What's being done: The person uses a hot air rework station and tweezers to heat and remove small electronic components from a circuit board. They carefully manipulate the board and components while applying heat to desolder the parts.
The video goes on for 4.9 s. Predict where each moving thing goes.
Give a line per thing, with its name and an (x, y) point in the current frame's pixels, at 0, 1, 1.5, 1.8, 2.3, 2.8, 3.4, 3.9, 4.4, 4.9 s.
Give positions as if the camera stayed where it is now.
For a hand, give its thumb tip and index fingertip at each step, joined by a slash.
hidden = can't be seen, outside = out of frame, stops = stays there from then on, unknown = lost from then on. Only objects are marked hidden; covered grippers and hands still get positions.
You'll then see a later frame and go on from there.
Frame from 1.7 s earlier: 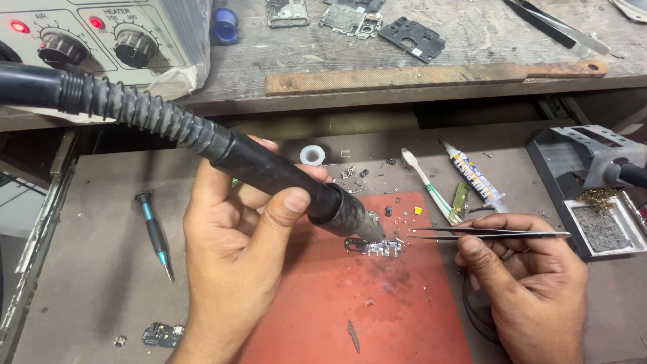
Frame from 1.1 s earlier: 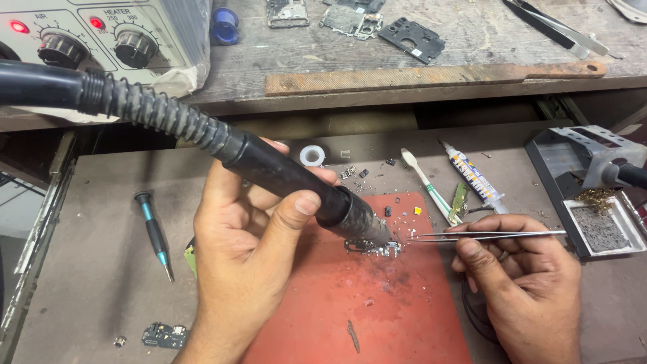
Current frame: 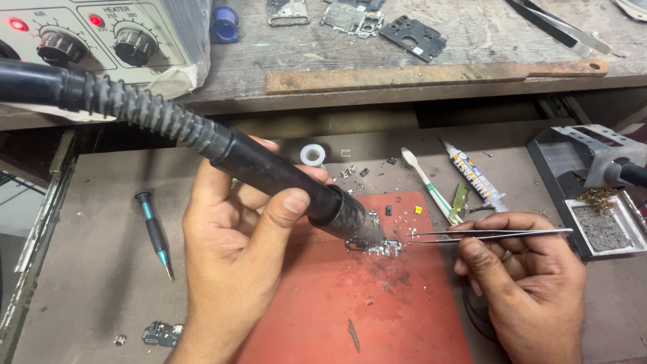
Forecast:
black hot air gun handpiece: (265, 169) (249, 167) (255, 168) (238, 162) (244, 164) (245, 165) (247, 165) stops
straight metal tweezers: (491, 235) (472, 238) (454, 245) (464, 246) (449, 254) (442, 254) stops
left hand: (298, 192)/(272, 151) (283, 190)/(260, 148) (287, 194)/(262, 147) (275, 185)/(247, 140) (281, 188)/(252, 144) (282, 189)/(253, 145) (284, 190)/(256, 145) stops
right hand: (471, 243)/(483, 225) (451, 251)/(455, 231) (433, 257)/(440, 238) (442, 256)/(448, 240) (431, 265)/(433, 245) (426, 266)/(428, 247) stops

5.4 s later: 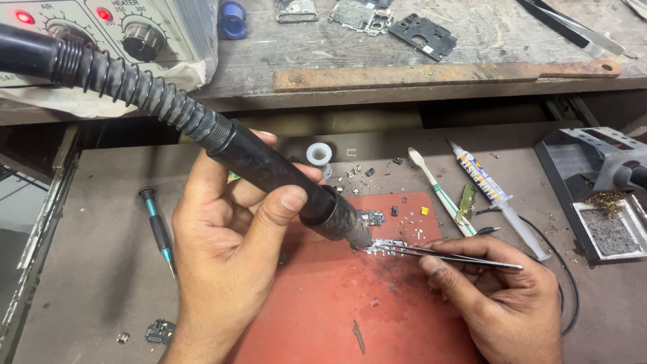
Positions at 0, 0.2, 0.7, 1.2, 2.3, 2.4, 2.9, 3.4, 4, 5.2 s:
straight metal tweezers: (450, 257) (450, 257) (462, 247) (463, 253) (472, 252) (474, 253) (465, 252) (483, 253) (475, 251) (448, 258)
right hand: (431, 268)/(434, 251) (432, 268)/(436, 250) (442, 253)/(449, 238) (441, 258)/(445, 240) (450, 253)/(457, 237) (451, 252)/(458, 236) (443, 254)/(449, 235) (458, 250)/(468, 233) (450, 251)/(452, 235) (430, 264)/(432, 246)

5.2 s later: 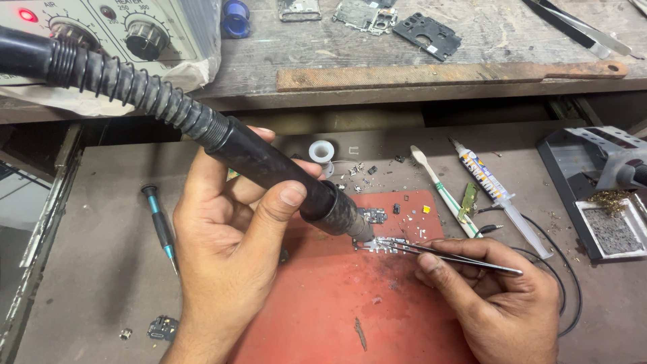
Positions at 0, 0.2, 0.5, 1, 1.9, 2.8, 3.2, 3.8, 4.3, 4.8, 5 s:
black hot air gun handpiece: (259, 161) (259, 161) (258, 161) (259, 162) (258, 161) (273, 141) (277, 146) (268, 151) stops
straight metal tweezers: (451, 257) (451, 256) (455, 256) (465, 249) (513, 241) (514, 236) (513, 236) (509, 237) (508, 237) (517, 235) (530, 220)
left hand: (295, 185)/(266, 140) (295, 186)/(266, 141) (295, 186)/(266, 141) (297, 186)/(268, 139) (296, 188)/(269, 139) (304, 169)/(276, 117) (307, 176)/(282, 122) (296, 178)/(274, 132) (297, 183)/(275, 138) (295, 178)/(269, 133) (301, 178)/(275, 132)
right hand: (433, 264)/(435, 245) (433, 263)/(435, 244) (437, 261)/(440, 242) (445, 251)/(449, 238) (492, 239)/(503, 225) (496, 236)/(506, 225) (494, 238)/(504, 222) (493, 237)/(503, 225) (491, 241)/(504, 226) (499, 234)/(511, 223) (514, 222)/(523, 210)

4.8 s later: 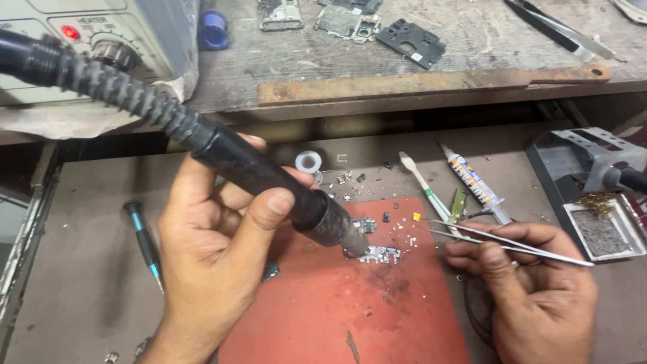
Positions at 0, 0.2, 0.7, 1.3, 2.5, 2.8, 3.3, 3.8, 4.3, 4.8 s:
straight metal tweezers: (508, 244) (520, 229) (487, 209) (490, 215) (484, 214) (484, 213) (484, 213) (496, 214) (464, 244) (457, 245)
right hand: (490, 243)/(502, 232) (504, 231)/(513, 219) (478, 215)/(482, 203) (480, 220)/(481, 205) (473, 221)/(472, 207) (473, 220)/(472, 208) (471, 219)/(472, 207) (479, 219)/(480, 207) (455, 253)/(456, 236) (446, 255)/(448, 239)

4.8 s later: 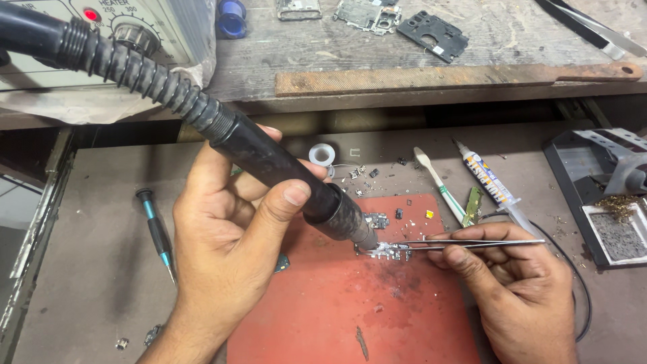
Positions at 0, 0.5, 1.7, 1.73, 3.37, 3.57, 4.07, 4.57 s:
right hand: (456, 252)/(458, 237) (449, 256)/(454, 241) (448, 257)/(453, 238) stops

